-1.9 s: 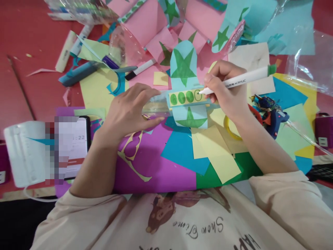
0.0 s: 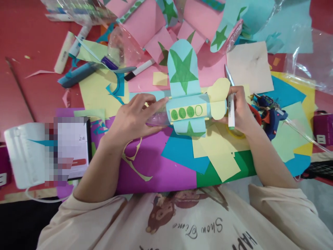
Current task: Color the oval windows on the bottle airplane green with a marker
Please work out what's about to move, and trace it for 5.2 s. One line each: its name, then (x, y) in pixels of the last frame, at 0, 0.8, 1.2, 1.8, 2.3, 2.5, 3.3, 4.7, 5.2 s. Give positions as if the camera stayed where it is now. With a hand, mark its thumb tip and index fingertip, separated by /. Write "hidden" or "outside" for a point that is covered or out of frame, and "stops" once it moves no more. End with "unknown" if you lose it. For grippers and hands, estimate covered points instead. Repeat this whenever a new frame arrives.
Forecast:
white marker with green tip: hidden (237, 101) (232, 109) (229, 109) stops

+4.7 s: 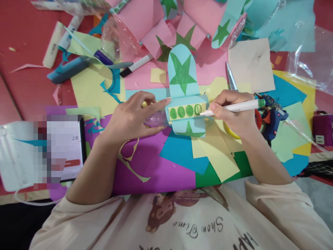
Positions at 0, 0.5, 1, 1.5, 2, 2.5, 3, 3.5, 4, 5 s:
right hand: (208, 105)/(219, 116) (208, 103)/(215, 114) (208, 103)/(217, 115) (208, 103)/(216, 115) (210, 101)/(217, 114) (211, 99)/(219, 114) (209, 102)/(220, 114) (212, 98)/(221, 114) (209, 103)/(221, 116) (211, 99)/(217, 112)

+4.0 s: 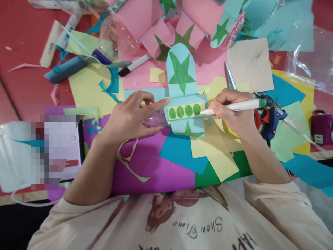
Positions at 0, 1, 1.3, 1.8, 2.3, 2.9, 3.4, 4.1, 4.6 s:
white marker with green tip: (234, 107) (231, 106) (261, 87) (226, 96) (222, 103) (222, 117) (208, 131) (235, 107) (224, 100)
bottle airplane with blue star wings: (184, 109) (184, 110) (184, 107) (180, 104) (176, 108) (172, 96) (184, 90) (196, 106) (197, 104)
left hand: (163, 120)/(166, 100) (161, 120)/(167, 99) (162, 120)/(160, 90) (141, 102)/(139, 84) (175, 144)/(183, 129) (166, 119)/(172, 108) unknown
right hand: (208, 103)/(220, 116) (210, 98)/(216, 111) (264, 71)/(240, 68) (203, 105)/(216, 82) (207, 103)/(212, 89) (199, 132)/(206, 103) (188, 145)/(191, 129) (215, 107)/(216, 96) (204, 119)/(205, 95)

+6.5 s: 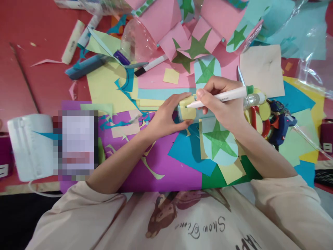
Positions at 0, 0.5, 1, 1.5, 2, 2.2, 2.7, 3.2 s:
white marker with green tip: (220, 98) (213, 104) (215, 103) (223, 100) (229, 97) (240, 93) (213, 111) (211, 111)
bottle airplane with blue star wings: (212, 106) (213, 107) (213, 107) (212, 107) (212, 107) (212, 107) (208, 95) (208, 95)
left hand: (194, 124)/(193, 96) (193, 123)/(194, 96) (193, 123)/(194, 97) (194, 123)/(194, 96) (193, 122)/(194, 96) (193, 121)/(192, 96) (192, 118)/(187, 89) (191, 117)/(187, 89)
right hand: (193, 90)/(205, 104) (185, 102)/(200, 111) (193, 99)/(207, 111) (198, 92)/(207, 107) (206, 87)/(216, 106) (217, 80)/(220, 99) (191, 110)/(192, 115) (192, 109)/(192, 113)

